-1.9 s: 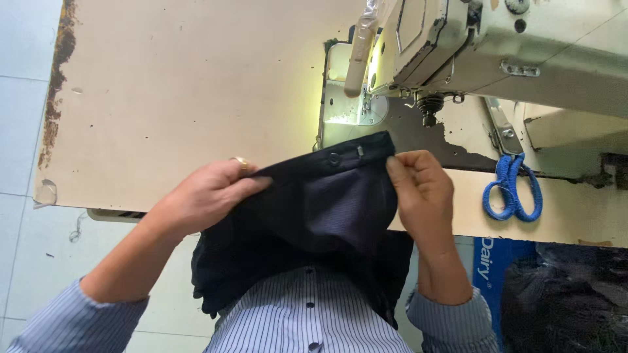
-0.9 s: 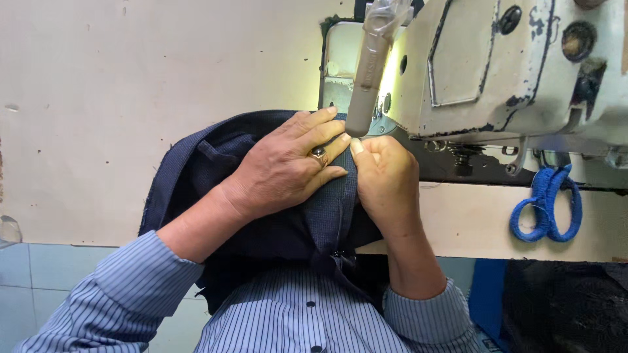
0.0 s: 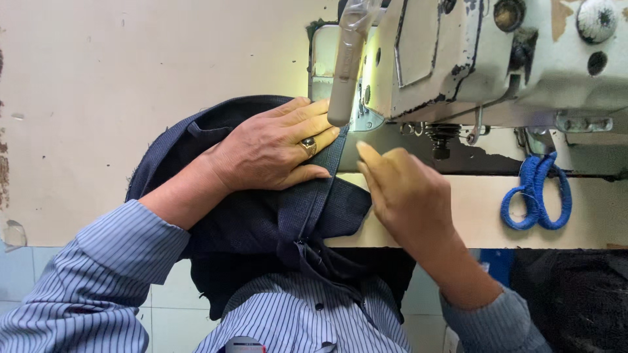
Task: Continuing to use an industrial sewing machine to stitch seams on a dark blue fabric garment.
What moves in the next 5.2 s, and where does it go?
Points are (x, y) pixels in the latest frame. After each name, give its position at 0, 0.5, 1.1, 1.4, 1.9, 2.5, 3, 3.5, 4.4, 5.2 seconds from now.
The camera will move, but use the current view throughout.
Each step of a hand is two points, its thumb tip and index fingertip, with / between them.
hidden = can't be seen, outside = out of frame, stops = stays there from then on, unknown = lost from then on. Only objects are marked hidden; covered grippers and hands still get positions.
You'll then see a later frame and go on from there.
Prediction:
dark blue trousers: (267, 216) (265, 215) (268, 218) (276, 215) (281, 218) (271, 219) (271, 217) (272, 217) (275, 213) (279, 205)
left hand: (331, 183)/(339, 134) (332, 182)/(340, 135) (335, 183)/(345, 134) (341, 184)/(354, 138) (344, 179)/(353, 137) (340, 181)/(350, 137) (345, 179)/(355, 135) (341, 178)/(354, 135) (349, 171)/(357, 132) (348, 165)/(360, 127)
right hand: (364, 170)/(361, 151) (439, 141)/(465, 148) (397, 141)/(392, 128) (492, 154)/(502, 144) (399, 184)/(401, 163) (393, 152)/(367, 136) (389, 147)/(363, 133) (396, 154)/(368, 137) (398, 147)/(367, 129) (401, 144)/(368, 125)

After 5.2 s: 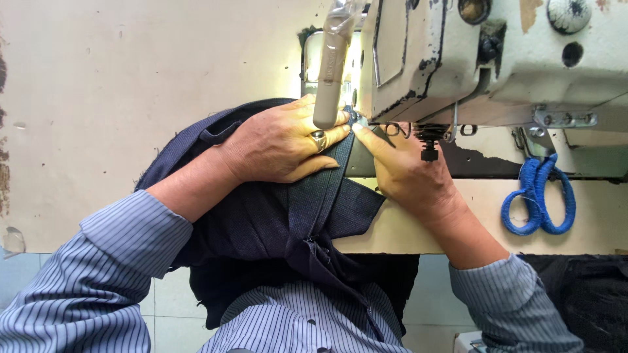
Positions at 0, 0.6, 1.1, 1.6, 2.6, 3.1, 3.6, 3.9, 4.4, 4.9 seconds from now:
dark blue trousers: (269, 211) (267, 212) (266, 210) (266, 206) (265, 212) (268, 216) (276, 223) stops
left hand: (338, 170)/(350, 131) (342, 168)/(351, 132) (341, 165)/(349, 130) (342, 164)/(349, 131) (335, 163)/(345, 133) (337, 167)/(349, 134) (347, 152)/(353, 134) (346, 146)/(355, 132) (347, 146)/(356, 132) (351, 148)/(356, 133)
right hand: (393, 149)/(359, 130) (373, 133)/(361, 129) (382, 118)/(383, 117) (384, 124)/(387, 114) outside/(615, 178) (461, 171)/(453, 162) (390, 145)/(361, 131) (397, 142)/(364, 132) (400, 141)/(370, 131) (396, 139)/(362, 127)

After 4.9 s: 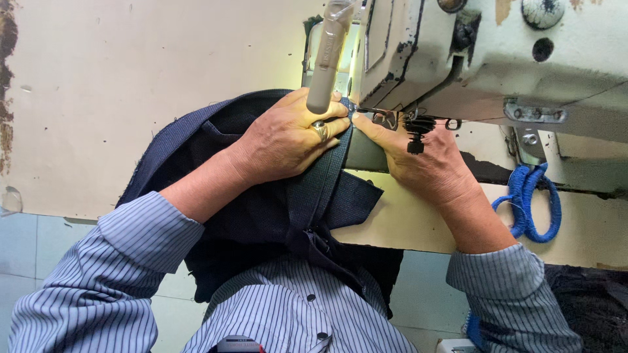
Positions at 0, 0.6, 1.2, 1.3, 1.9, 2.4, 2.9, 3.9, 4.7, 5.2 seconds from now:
left hand: (344, 141)/(351, 127) (342, 144)/(345, 131) (343, 146)/(347, 130) (341, 146)/(346, 131) (342, 147)/(349, 134) (342, 142)/(341, 142) (339, 144)/(328, 140) (335, 144)/(350, 134) (342, 168)/(349, 120) (342, 161)/(349, 119)
right hand: (392, 138)/(359, 123) (389, 137)/(355, 124) (389, 142)/(362, 132) (390, 141)/(362, 130) (395, 137)/(374, 128) (390, 142)/(364, 131) (388, 142)/(381, 146) (385, 133)/(354, 126) (374, 123)/(351, 117) (383, 130)/(354, 115)

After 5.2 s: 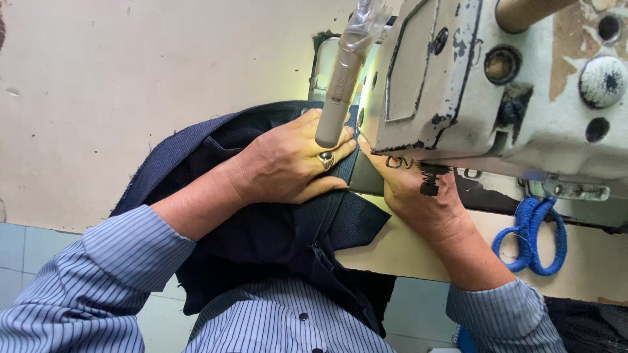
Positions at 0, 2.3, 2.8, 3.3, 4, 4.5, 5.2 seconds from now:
dark blue trousers: (268, 224) (276, 219) (277, 220) (272, 221) (274, 226) (272, 228) (282, 218)
blue-handled scissors: (534, 213) (534, 213) (534, 213) (534, 213) (561, 177) (571, 213) (571, 213)
left hand: (348, 192)/(357, 147) (353, 179)/(366, 144) (355, 179)/(366, 146) (352, 184)/(366, 149) (354, 185)/(366, 151) (356, 131)/(342, 117) (316, 118)/(305, 109)

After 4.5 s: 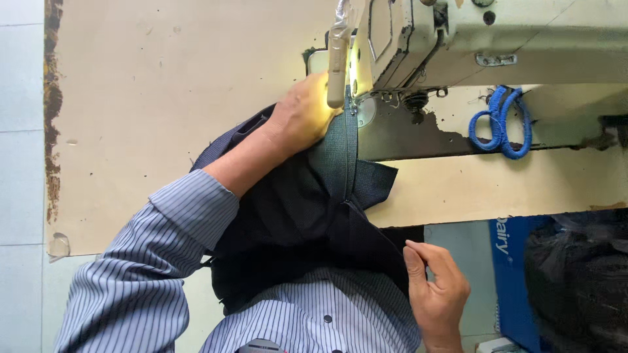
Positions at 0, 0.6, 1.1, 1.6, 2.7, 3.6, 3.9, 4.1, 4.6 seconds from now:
dark blue trousers: (299, 201) (305, 194) (393, 193) (429, 181) (461, 162) (463, 144) (473, 145) (473, 151) (468, 162)
left hand: (347, 107)/(334, 101) (314, 108)/(304, 104) (349, 174)/(355, 168) (372, 182)/(376, 168) (397, 159)/(382, 159) (451, 220)/(459, 212) (438, 221)/(432, 220) (359, 183)/(353, 163) (359, 149)/(363, 147)
right hand: (408, 256)/(407, 249) (354, 240)/(365, 226) (454, 103)/(463, 79) (439, 52)/outside (368, 228)/(425, 130) (414, 186)/(398, 178) (434, 167)/(422, 157) (418, 177)/(395, 142) (382, 149)/(375, 132)

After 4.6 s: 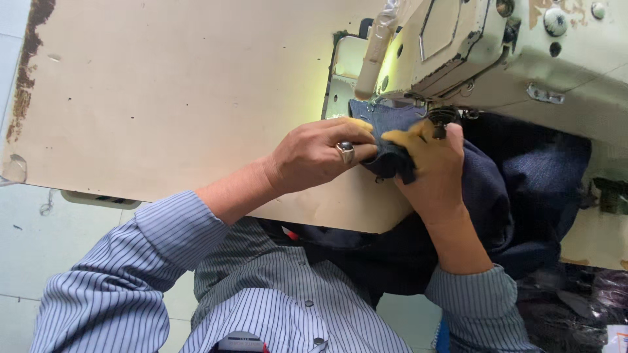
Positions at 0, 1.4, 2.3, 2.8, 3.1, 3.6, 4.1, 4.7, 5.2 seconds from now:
left hand: (372, 150)/(376, 150) (355, 149)/(368, 151) (362, 163)/(373, 143) (363, 160)/(370, 142) (364, 150)/(370, 136) (365, 134)/(374, 120) (365, 126)/(374, 113) (418, 165)/(395, 180) (396, 181)/(404, 192)
right hand: (391, 156)/(390, 137) (389, 157)/(383, 153) (399, 155)/(382, 123) (401, 167)/(378, 128) (404, 158)/(380, 116) (444, 130)/(417, 120) (429, 127)/(412, 111) (409, 215)/(423, 199) (466, 240)/(462, 231)

